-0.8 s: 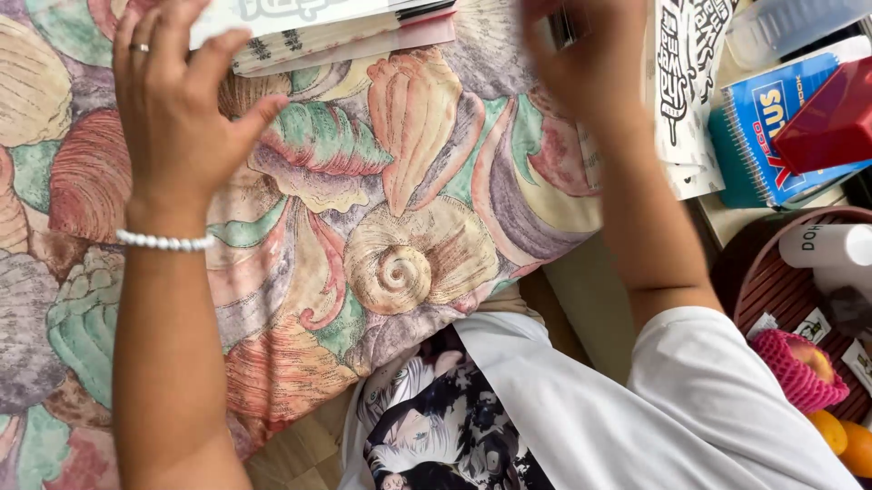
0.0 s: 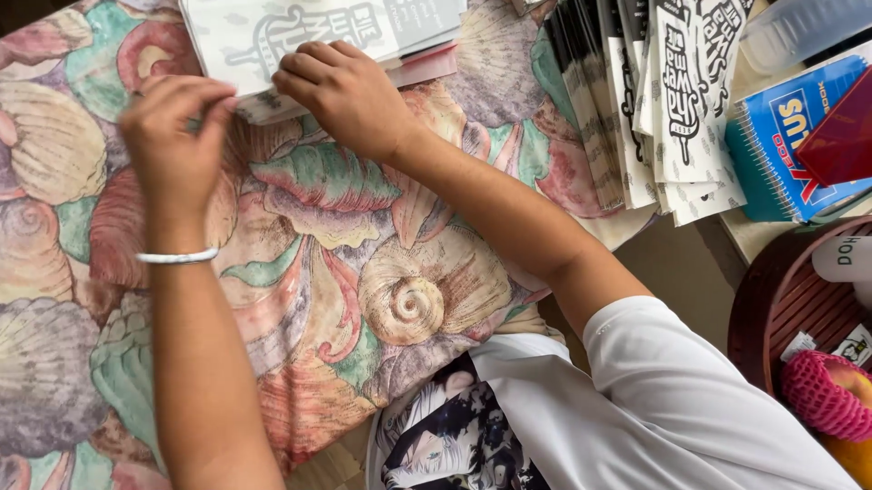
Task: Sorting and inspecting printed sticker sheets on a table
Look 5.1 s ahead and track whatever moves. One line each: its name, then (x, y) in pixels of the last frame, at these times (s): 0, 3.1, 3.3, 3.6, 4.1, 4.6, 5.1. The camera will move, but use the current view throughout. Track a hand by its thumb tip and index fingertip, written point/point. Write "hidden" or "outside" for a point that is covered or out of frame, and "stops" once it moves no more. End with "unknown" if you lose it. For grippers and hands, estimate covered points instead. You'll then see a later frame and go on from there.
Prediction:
printed white paper wrapper sheet: (320, 27) (320, 27) (320, 27) (309, 53) (332, 147) (336, 174) (304, 168)
left hand: (234, 93)/(233, 88) (232, 23)/(205, 49) outside/(199, 36) (232, 106)/(232, 107) (261, 239)/(274, 221) (264, 227)/(241, 202) (239, 229)/(228, 207)
right hand: (291, 90)/(279, 80) (264, 71)/(287, 54) (297, 52)/(291, 11) (449, 39)/(429, 33) (412, 118)/(409, 95) (427, 120)/(416, 104) (412, 122)/(415, 57)

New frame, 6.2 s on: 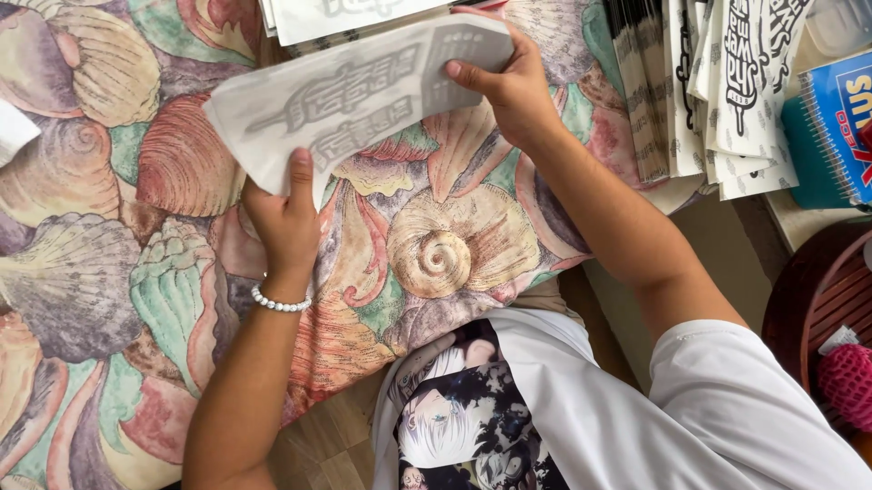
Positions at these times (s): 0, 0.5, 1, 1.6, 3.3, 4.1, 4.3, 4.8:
printed white paper wrapper sheet: (361, 98) (355, 86) (355, 87) (359, 95) (322, 117) (398, 232) stops
left hand: (302, 152)/(289, 134) (299, 147)/(293, 128) (304, 148)/(275, 117) (300, 147)/(290, 132) (321, 184)/(314, 233) (311, 173)/(322, 165) (311, 175)/(317, 169) (294, 174)/(294, 187)
right hand: (447, 72)/(460, 20) (449, 71)/(465, 22) (452, 72)/(473, 24) (448, 72)/(465, 34) (359, 40)/(376, 54) (369, 163)/(375, 160) (369, 160)/(372, 158) (393, 156)/(375, 155)

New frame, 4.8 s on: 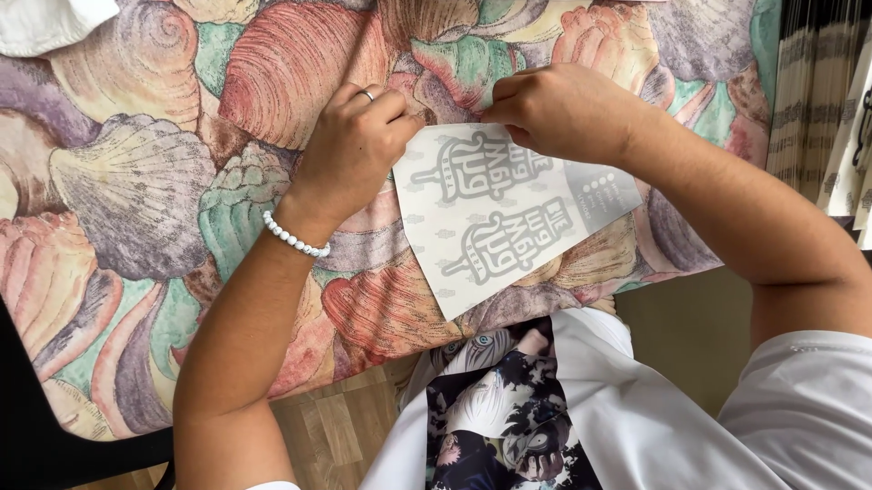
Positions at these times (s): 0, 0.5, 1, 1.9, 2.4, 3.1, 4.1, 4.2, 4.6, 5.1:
left hand: (404, 125)/(401, 141) (404, 125)/(403, 148) (404, 127)/(402, 150) (443, 143)/(455, 127) (453, 168)/(457, 133) (451, 171)/(464, 132) (453, 164)/(503, 132) (454, 164)/(502, 135) (459, 169)/(501, 130) (480, 154)/(472, 136)
right hand: (508, 125)/(486, 120) (509, 125)/(480, 122) (519, 124)/(466, 122) (495, 128)/(465, 130) (624, 103)/(555, 108) (604, 118)/(569, 115) (604, 117)/(538, 124) (613, 118)/(554, 125) (667, 128)/(621, 119) (515, 163)/(494, 143)

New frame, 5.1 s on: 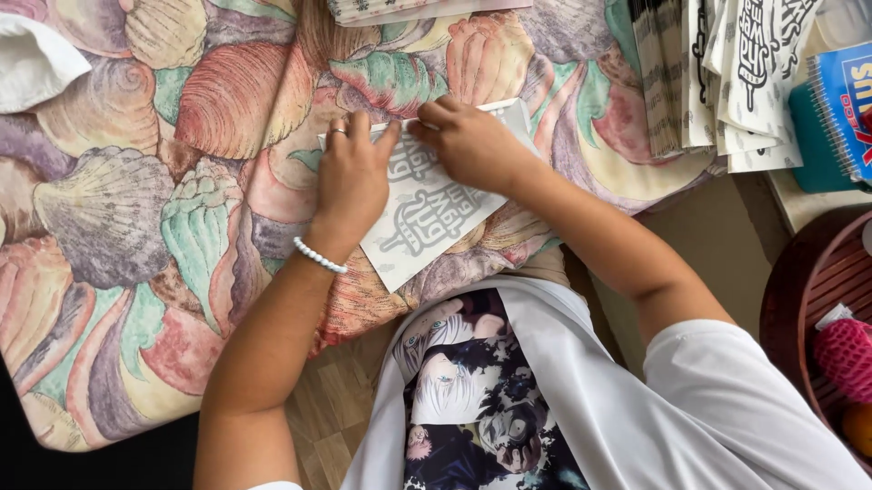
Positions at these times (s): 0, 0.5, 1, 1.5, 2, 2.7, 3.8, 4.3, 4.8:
printed white paper wrapper sheet: (429, 193) (432, 187) (429, 186) (424, 200) (424, 183) (430, 181) (458, 124) (476, 146) (436, 147)
left hand: (394, 139)/(388, 127) (369, 145)/(393, 121) (351, 148)/(372, 127) (357, 143)/(380, 126) (342, 149)/(355, 138) (374, 145)/(371, 130) (415, 119)/(404, 92) (288, 113)/(297, 82) (353, 135)/(345, 127)
right hand: (429, 145)/(409, 132) (481, 127)/(472, 123) (473, 123)/(463, 127) (409, 144)/(390, 134) (508, 119)/(488, 107) (523, 112)/(511, 120) (497, 123)/(494, 111) (459, 94)/(467, 77) unknown

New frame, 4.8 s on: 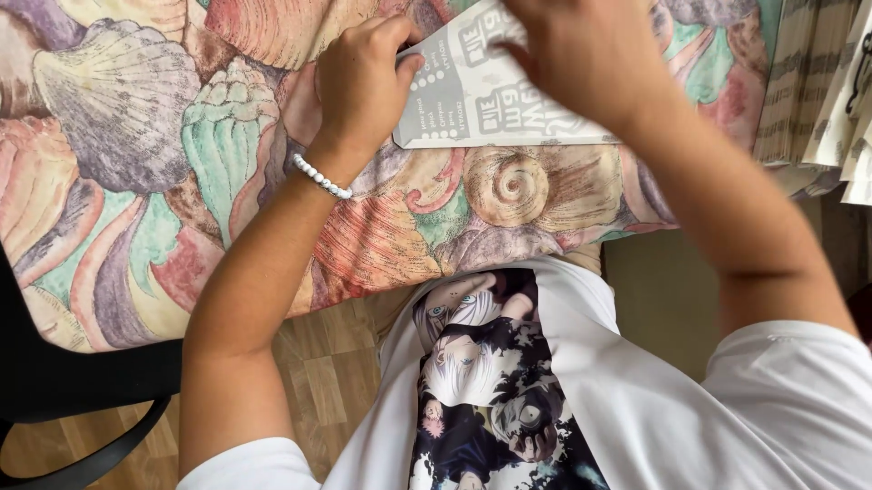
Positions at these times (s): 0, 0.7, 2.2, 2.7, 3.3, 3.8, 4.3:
printed white paper wrapper sheet: (511, 95) (530, 87) (502, 98) (497, 101) (509, 101) (515, 98) (517, 97)
left hand: (417, 61)/(411, 49) (421, 139)/(427, 125) (422, 159)/(429, 154) (422, 155)/(431, 151) (417, 148)/(427, 137) (416, 154)/(430, 146) (417, 152)/(420, 155)

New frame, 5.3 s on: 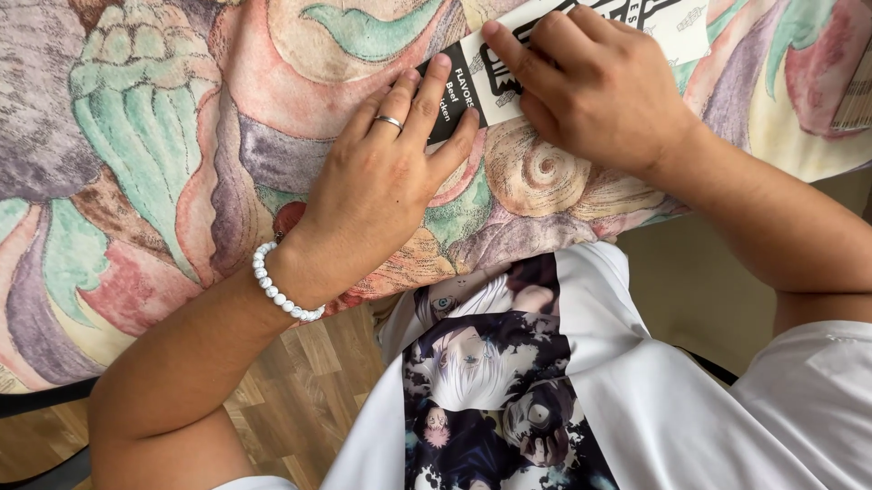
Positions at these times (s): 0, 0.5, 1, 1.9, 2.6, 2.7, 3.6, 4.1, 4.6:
printed white paper wrapper sheet: (538, 61) (514, 67) (561, 59) (596, 23) (558, 44) (540, 39) (599, 88) (600, 153) outside
left hand: (429, 152)/(472, 114) (432, 148)/(469, 114) (432, 158)/(496, 118) (419, 136)/(447, 116) (429, 84)/(443, 62) (443, 67)/(433, 35) (511, 116)/(503, 95) (489, 157)/(519, 133) outside
right hand: (521, 66)/(485, 27) (546, 25)/(553, 39) (724, 18)/(732, 57) (476, 96)/(451, 43) outside (566, 36)/outside (527, 121)/(557, 99) (583, 191)/(702, 64) outside

